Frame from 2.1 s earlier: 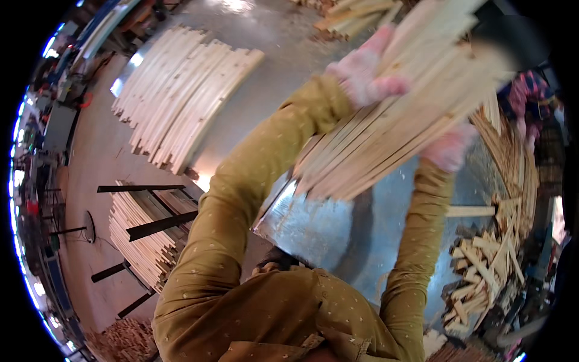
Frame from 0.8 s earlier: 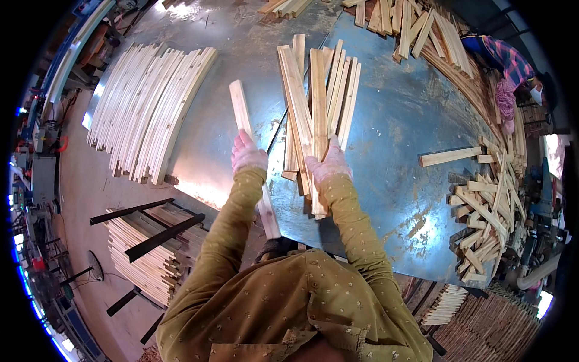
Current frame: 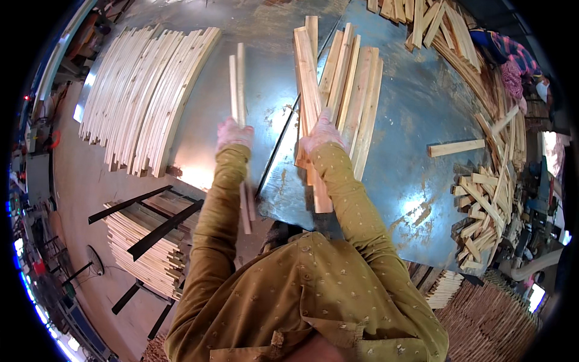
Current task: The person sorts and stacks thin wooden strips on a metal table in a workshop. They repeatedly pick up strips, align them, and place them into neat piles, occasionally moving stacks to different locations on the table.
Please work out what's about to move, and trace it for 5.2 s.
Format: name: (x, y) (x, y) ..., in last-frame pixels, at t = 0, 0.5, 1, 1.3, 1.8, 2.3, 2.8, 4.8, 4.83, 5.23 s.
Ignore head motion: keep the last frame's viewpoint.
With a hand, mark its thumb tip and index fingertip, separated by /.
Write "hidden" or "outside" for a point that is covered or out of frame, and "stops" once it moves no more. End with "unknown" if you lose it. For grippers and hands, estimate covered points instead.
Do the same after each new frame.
bundle of wooden strips: (342, 109) (341, 108) (341, 108) (341, 108) (341, 108) (342, 109) (342, 122) hidden hidden hidden
pale wooden strip: (236, 140) (217, 146) (213, 142) (205, 136) hidden hidden hidden hidden hidden hidden
small bunch of wooden strips: (313, 113) (230, 124) (222, 127) (211, 123) (183, 124) (185, 118) (185, 118) hidden hidden hidden
flat wooden strip: hidden hidden (234, 111) (235, 110) (300, 87) (283, 103) (316, 114) hidden hidden hidden
bundle of aligned wooden strips: hidden hidden hidden hidden hidden hidden hidden (442, 147) (443, 147) (448, 191)
pale wooden strip: hidden hidden hidden hidden hidden hidden hidden (479, 200) (479, 200) (456, 206)
left hand: (249, 129)/(232, 122) (232, 127)/(211, 123) (222, 129)/(203, 125) (218, 132)/(191, 122) (184, 141)/(156, 126) (288, 122)/(277, 112) (323, 123)/(307, 114) (426, 161)/(426, 145) (424, 165)/(422, 152) (437, 217)/(432, 215)
right hand: (307, 140)/(329, 118) (237, 140)/(241, 132) (223, 162)/(233, 146) (233, 159)/(240, 128) (265, 113)/(290, 89) (341, 135)/(375, 131) (343, 139)/(361, 134) (481, 221)/(490, 213) (481, 219)/(490, 210) (453, 222)/(452, 220)

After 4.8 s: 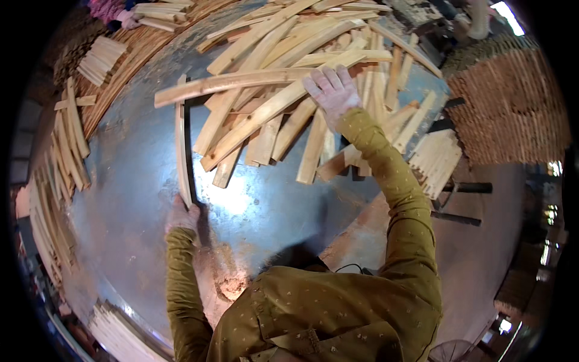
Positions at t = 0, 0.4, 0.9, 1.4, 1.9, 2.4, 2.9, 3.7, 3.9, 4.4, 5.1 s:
bundle of aligned wooden strips: (183, 154) (199, 220) (191, 240) (180, 243) (167, 262) (155, 250) (163, 257) stops
pale wooden strip: (279, 102) (253, 175) (190, 239) hidden hidden hidden hidden hidden hidden hidden hidden
flat wooden strip: (249, 79) (249, 79) (200, 108) (171, 245) hidden hidden hidden hidden hidden hidden hidden
flat wooden strip: hidden hidden (233, 88) (227, 85) (160, 234) (153, 243) hidden hidden hidden hidden hidden
flat wooden strip: hidden hidden (207, 63) (207, 63) (207, 63) (203, 68) (44, 227) (95, 199) hidden hidden hidden
flat wooden strip: hidden hidden hidden hidden (156, 58) (156, 58) (156, 58) (156, 58) (156, 58) (132, 121) (137, 276)
pale wooden strip: hidden hidden hidden hidden hidden hidden hidden (105, 103) (105, 103) (169, 83) (171, 244)
left hand: (189, 205)/(176, 199) (228, 249)/(240, 235) (213, 246)/(221, 232) (210, 256)/(217, 248) (192, 282)/(180, 284) (201, 268)/(169, 275) (147, 180)/(142, 166) (125, 194)/(128, 191) (68, 204)/(65, 209) (175, 170)/(173, 160) (214, 266)/(210, 257)
right hand: (325, 100)/(314, 76) (270, 199)/(277, 187) (225, 110)/(217, 91) (214, 131)/(197, 110) (132, 209)/(141, 202) (194, 108)/(188, 90) (69, 213)/(54, 166) (219, 197)/(221, 201) (199, 114)/(180, 103) (221, 83)/(221, 78) (221, 237)/(226, 222)

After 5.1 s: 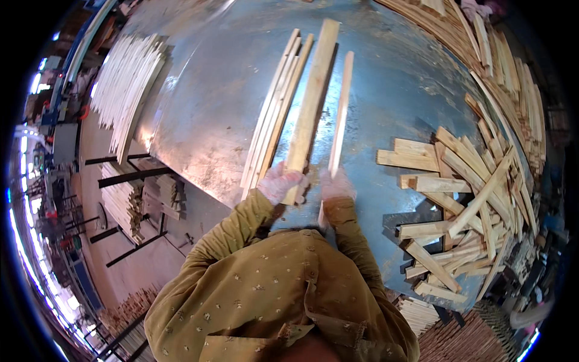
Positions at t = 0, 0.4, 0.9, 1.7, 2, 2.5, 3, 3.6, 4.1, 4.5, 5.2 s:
bundle of aligned wooden strips: (274, 118) (278, 111) (252, 129) (264, 133) (278, 117) (270, 122) (242, 141) (242, 141) (267, 101) (255, 115) (255, 115)
flat wooden strip: (309, 109) (221, 98) (245, 91) (251, 59) hidden hidden hidden hidden hidden hidden hidden
pale wooden strip: (338, 136) (264, 113) hidden hidden hidden hidden hidden hidden hidden hidden hidden
flat wooden strip: hidden hidden hidden hidden hidden (279, 110) (218, 115) (199, 109) (201, 107) (201, 107) (214, 105)
flat wooden strip: hidden hidden hidden hidden hidden hidden (328, 90) (359, 80) (334, 110) (306, 112) (205, 102)
flat wooden strip: hidden hidden hidden hidden hidden hidden hidden hidden hidden (391, 75) (400, 84)
left hand: (296, 172)/(299, 162) (254, 168)/(261, 161) (232, 117)/(242, 109) (248, 154)/(233, 132) (280, 193)/(256, 157) (266, 186)/(252, 157) (192, 112)/(187, 100) (215, 144)/(195, 129) (260, 166)/(245, 132) (274, 179)/(266, 142) (193, 152)/(177, 136)
right hand: (322, 168)/(332, 166) (270, 147)/(279, 134) (276, 160)/(277, 142) (275, 94)/(280, 86) (295, 31)/(305, 22) (271, 49)/(294, 32) (240, 111)/(240, 80) (348, 74)/(379, 76) (335, 126)/(329, 111) (299, 135)/(313, 126) (389, 97)/(402, 90)

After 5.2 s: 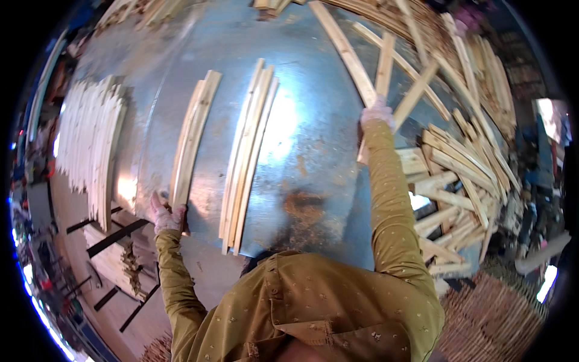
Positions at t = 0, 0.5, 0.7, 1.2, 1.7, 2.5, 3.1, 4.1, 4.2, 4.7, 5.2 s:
flat wooden strip: (346, 54) (325, 172) (311, 169) (286, 158) (264, 148) hidden hidden hidden hidden hidden hidden
flat wooden strip: (380, 95) (371, 144) (360, 151) (297, 161) (282, 157) hidden hidden hidden hidden hidden hidden
flat wooden strip: hidden hidden hidden (409, 158) (408, 163) (416, 139) (426, 106) (284, 154) (279, 161) hidden hidden
pale wooden strip: hidden hidden hidden (404, 170) (404, 173) (416, 171) (429, 169) (292, 159) (289, 166) hidden hidden
knotty wooden strip: hidden hidden hidden hidden hidden hidden hidden (361, 133) (361, 141) (278, 153) hidden
knotty wooden strip: hidden hidden hidden hidden hidden hidden hidden (389, 97) (389, 102) (386, 105) (337, 153)
left hand: (182, 206)/(160, 192) (221, 191)/(201, 173) (322, 204)/(311, 194) (281, 207)/(257, 184) (256, 214)/(233, 189) (257, 220)/(243, 194) (384, 161)/(377, 131) (291, 194)/(270, 173) (285, 192)/(263, 170) (268, 203)/(243, 174) (228, 185)/(197, 177)
right hand: (370, 108)/(380, 99) (337, 189)/(314, 182) (326, 189)/(315, 184) (281, 234)/(289, 221) (382, 187)/(382, 146) unknown

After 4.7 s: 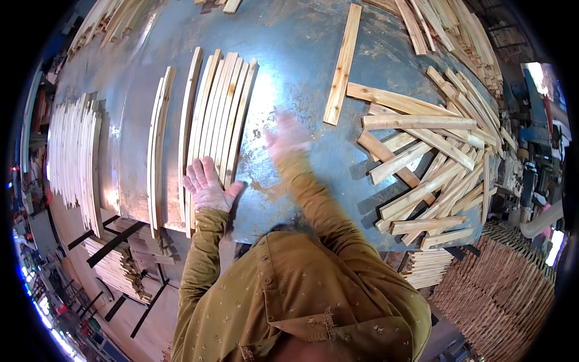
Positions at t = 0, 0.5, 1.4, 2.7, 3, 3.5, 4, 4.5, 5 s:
bundle of aligned wooden strips: (216, 136) (220, 140) (224, 138) (214, 99) (238, 143) (205, 151) (134, 158) (100, 182) (103, 190)
flat wooden strip: (160, 149) (160, 149) (160, 149) (160, 149) (160, 149) (156, 156) (101, 168) (86, 232) (94, 238)
flat wooden strip: (153, 151) (153, 151) (153, 151) (153, 151) (153, 151) (150, 158) (96, 171) hidden hidden
knotty wooden strip: (343, 65) (294, 121) (237, 28) hidden hidden hidden hidden hidden hidden
left hand: (236, 182)/(207, 157) (195, 170)/(167, 167) (235, 98)/(236, 87) (210, 120)/(188, 96) (226, 177)/(212, 162) (170, 184)/(163, 179) (118, 197)/(115, 189) (111, 250)/(115, 242) (112, 246)/(117, 237)
right hand: (267, 130)/(288, 111) (286, 184)/(284, 166) (271, 146)/(280, 119) (225, 89)/(241, 68) (246, 162)/(263, 132) (212, 169)/(234, 133) (133, 182)/(152, 151) (104, 121)/(109, 110) (97, 112)/(101, 92)

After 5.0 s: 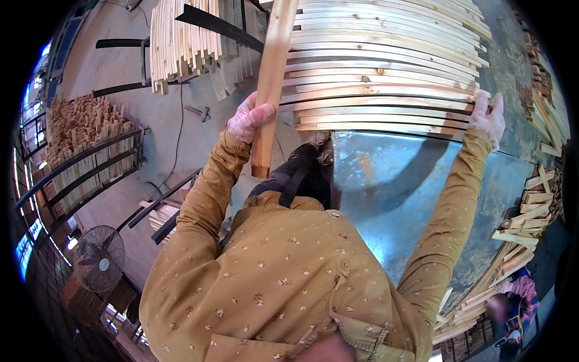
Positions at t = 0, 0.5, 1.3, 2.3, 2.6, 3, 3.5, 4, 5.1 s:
bundle of aligned wooden strips: (380, 107) (373, 105) (393, 104) (412, 111) stops
flat wooden strip: (273, 72) (120, 300) (168, 195) hidden hidden (411, 9) (413, 21) (403, 15) (376, 48)
pale wooden strip: (380, 91) (420, 128) (257, 77) outside outside (384, 4) (386, 6) (379, 6) hidden
knotty wooden strip: hidden hidden (391, 87) (409, 84) (419, 90) (409, 25) (406, 33) (405, 29) hidden
left hand: (266, 108)/(273, 93) (271, 158)/(291, 123) (279, 126)/(279, 83) (246, 115)/(261, 67) (310, 12)/outside (399, 26)/(366, 6) (405, 37)/(369, 8) (392, 24)/(364, 4) (386, 45)/(375, 28)
right hand: (480, 91)/(495, 97) (488, 83)/(493, 88) (480, 132)/(485, 129) (515, 139)/(524, 135) (422, 203)/(432, 188) (353, 92)/(389, 90) (344, 95)/(362, 87) (353, 85)/(383, 75) (385, 130)/(404, 136)

